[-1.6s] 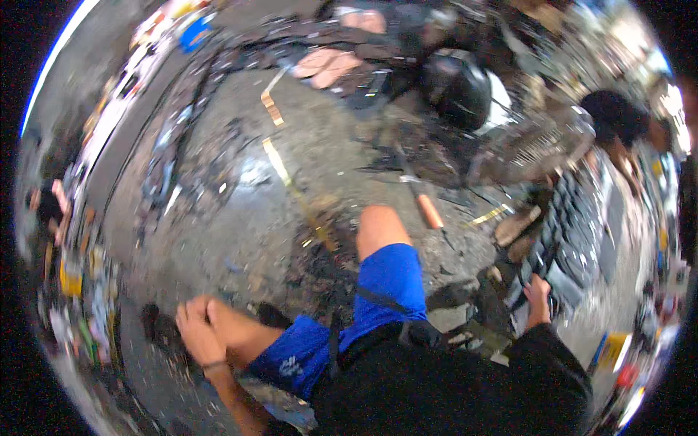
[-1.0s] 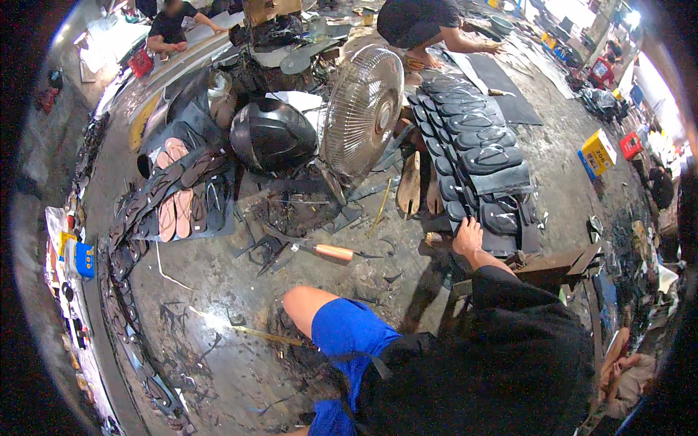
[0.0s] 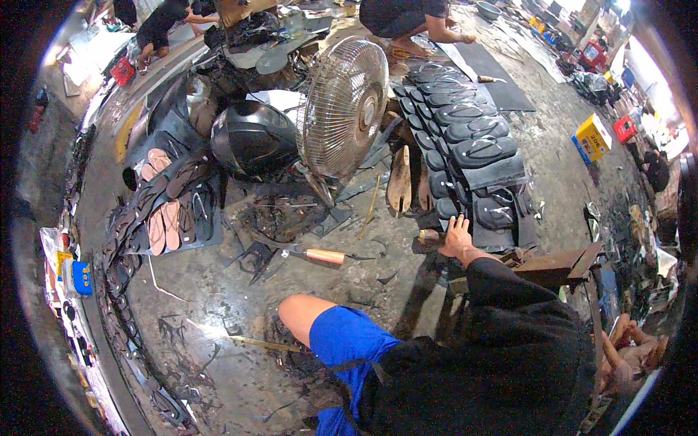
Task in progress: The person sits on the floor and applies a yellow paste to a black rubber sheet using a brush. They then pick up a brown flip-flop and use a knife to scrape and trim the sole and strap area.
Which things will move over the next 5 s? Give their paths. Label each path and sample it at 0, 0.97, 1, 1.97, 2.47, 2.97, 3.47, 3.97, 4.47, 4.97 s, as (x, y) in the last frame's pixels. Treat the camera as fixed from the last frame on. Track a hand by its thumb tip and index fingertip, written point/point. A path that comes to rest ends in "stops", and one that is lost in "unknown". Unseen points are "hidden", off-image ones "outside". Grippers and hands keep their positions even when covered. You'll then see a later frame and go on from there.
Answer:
right hand: (439, 251)/(455, 216) (442, 253)/(456, 219) (441, 253)/(456, 219) (441, 250)/(457, 216) (440, 243)/(450, 211) (333, 299)/(317, 288) (319, 291)/(302, 286) (324, 285)/(306, 283) (337, 275)/(319, 280) (338, 282)/(323, 284)

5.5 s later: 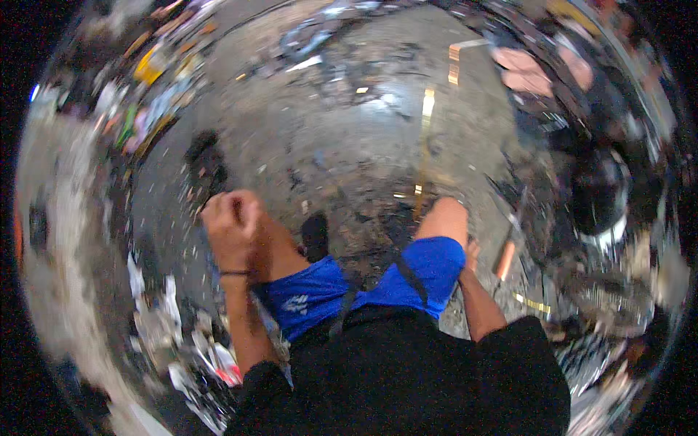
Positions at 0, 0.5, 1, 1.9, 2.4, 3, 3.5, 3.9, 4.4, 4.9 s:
knife with orange handle: (509, 246) (509, 246) (509, 246) (509, 246) (509, 246) (512, 225) (510, 237) (516, 182) (461, 218) (461, 218)
left hand: (250, 204)/(234, 198) (245, 153)/(236, 150) (277, 144)/(288, 137) (290, 141)/(300, 136) (295, 150)/(294, 146) (274, 168)/(277, 160) (240, 304)/(236, 301) (275, 305)/(276, 303) (242, 231)/(241, 226) (261, 229)/(264, 221)
right hand: (456, 247)/(469, 238) (448, 250)/(456, 233) (487, 292)/(495, 286) (460, 297)/(472, 299) (469, 298)/(488, 297) (488, 254)/(505, 239) (497, 250)/(511, 238) (508, 203)/(518, 186) (476, 293)/(495, 292) (494, 349)/(495, 351)

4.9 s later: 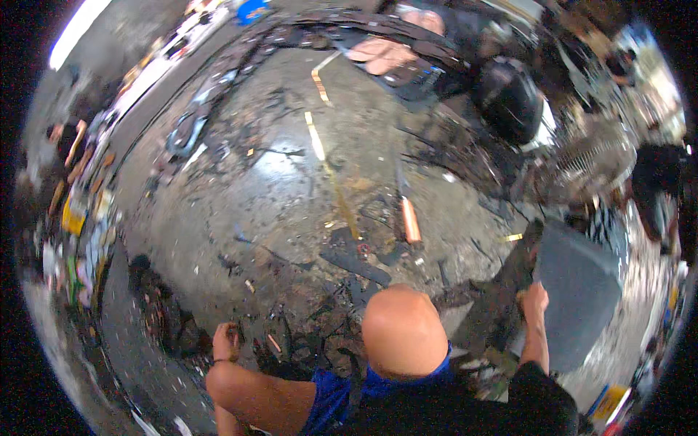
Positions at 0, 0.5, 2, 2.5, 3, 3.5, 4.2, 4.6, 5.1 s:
black rubber sheet: (576, 292) (469, 297) (174, 353) stops
red and white cardboard piece with brown back: outside outside outside outside outside outside outside (218, 402) (218, 402)
left hand: (232, 336)/(230, 326) (253, 313)/(252, 306) (278, 316)/(279, 318) (289, 415)/(288, 418) outside outside outside outside outside
right hand: (528, 291)/(530, 293) (569, 285)/(551, 261) (371, 216)/(369, 200) (322, 136)/(308, 129) (241, 404)/(236, 414) outside outside/(207, 434) (169, 356)/(168, 347) outside

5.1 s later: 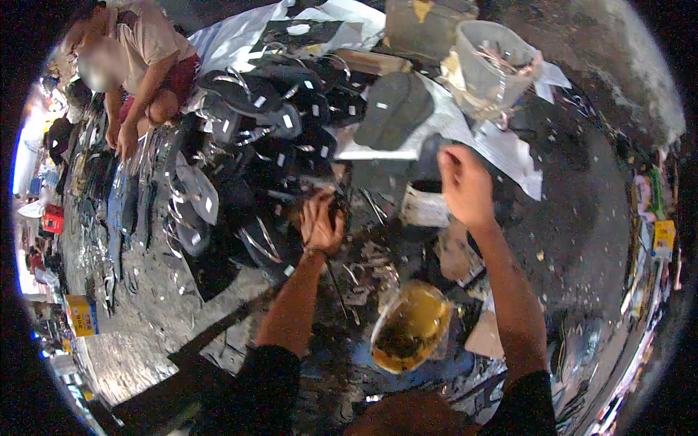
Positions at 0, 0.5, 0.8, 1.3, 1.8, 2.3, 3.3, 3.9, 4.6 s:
plastic tub of yellow glue: (411, 327) (411, 327) (411, 327) (411, 327) (411, 327) (394, 297) outside hidden hidden
flat black glue spreader: hidden (299, 37) (298, 34) (404, 102) (566, 300) outside outside outside outside
left hand: (338, 214)/(329, 198) (350, 230)/(338, 214) (354, 232)/(342, 218) (343, 227)/(332, 207) (327, 196)/(319, 186) (348, 276)/(352, 262) outside unknown
right hand: (444, 157)/(448, 150) (295, 42)/(310, 35) (288, 40)/(304, 38) outside (569, 301)/(567, 285) outside outside outside outside

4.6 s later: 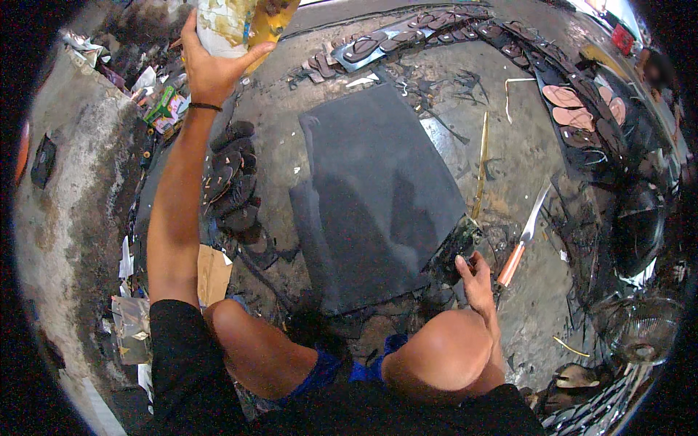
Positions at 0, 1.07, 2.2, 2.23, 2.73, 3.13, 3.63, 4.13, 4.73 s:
plastic tub of yellow glue: (246, 24) (251, 19) (264, 22) (264, 24) (271, 12) (264, 4) (222, 61) (162, 274) (216, 346)
flat black glue spreader: (456, 249) (440, 256) (436, 252) (435, 253) (446, 220) (363, 56) (344, 107) (346, 141) (436, 227)
left hand: (266, 43)/(204, 9) (274, 33)/outside (287, 33)/outside (289, 33)/outside (297, 30)/outside (293, 25)/(225, 7) (210, 43)/(231, 38) (153, 287)/(156, 279) (233, 342)/(227, 340)
right hand: (458, 258)/(464, 254) (442, 267)/(450, 268) (439, 264)/(448, 256) (439, 264)/(448, 255) (446, 226)/(455, 224) (373, 75)/(377, 53) (360, 115)/(352, 99) (366, 143)/(355, 137) (455, 216)/(443, 212)

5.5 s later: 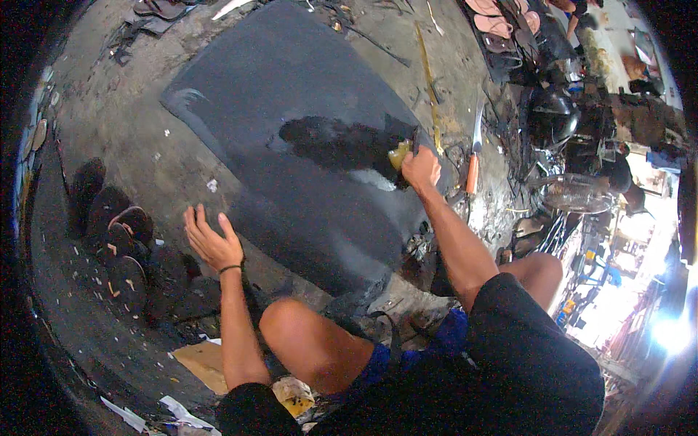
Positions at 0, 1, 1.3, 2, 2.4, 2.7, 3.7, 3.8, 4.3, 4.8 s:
flat black glue spreader: (406, 155) (263, 13) (268, 22) (184, 99) (309, 99) (360, 118) (186, 84) (170, 103) (222, 135) (336, 154)
left hand: (220, 215)/(198, 204) (234, 223)/(211, 212) (234, 224)/(211, 213) (233, 220)/(211, 209) (230, 223)/(209, 213) (227, 220)/(206, 210) (235, 218)/(211, 207) (235, 218)/(213, 207) (232, 219)/(211, 208) (220, 220)/(205, 211)
right hand: (407, 152)/(416, 152) (263, 16)/(276, 13) (273, 28)/(280, 21) (195, 95)/(184, 96) (334, 84)/(310, 86) (387, 131)/(368, 113) (197, 85)/(198, 76) (195, 104)/(181, 101) (239, 123)/(221, 123) (345, 141)/(324, 144)

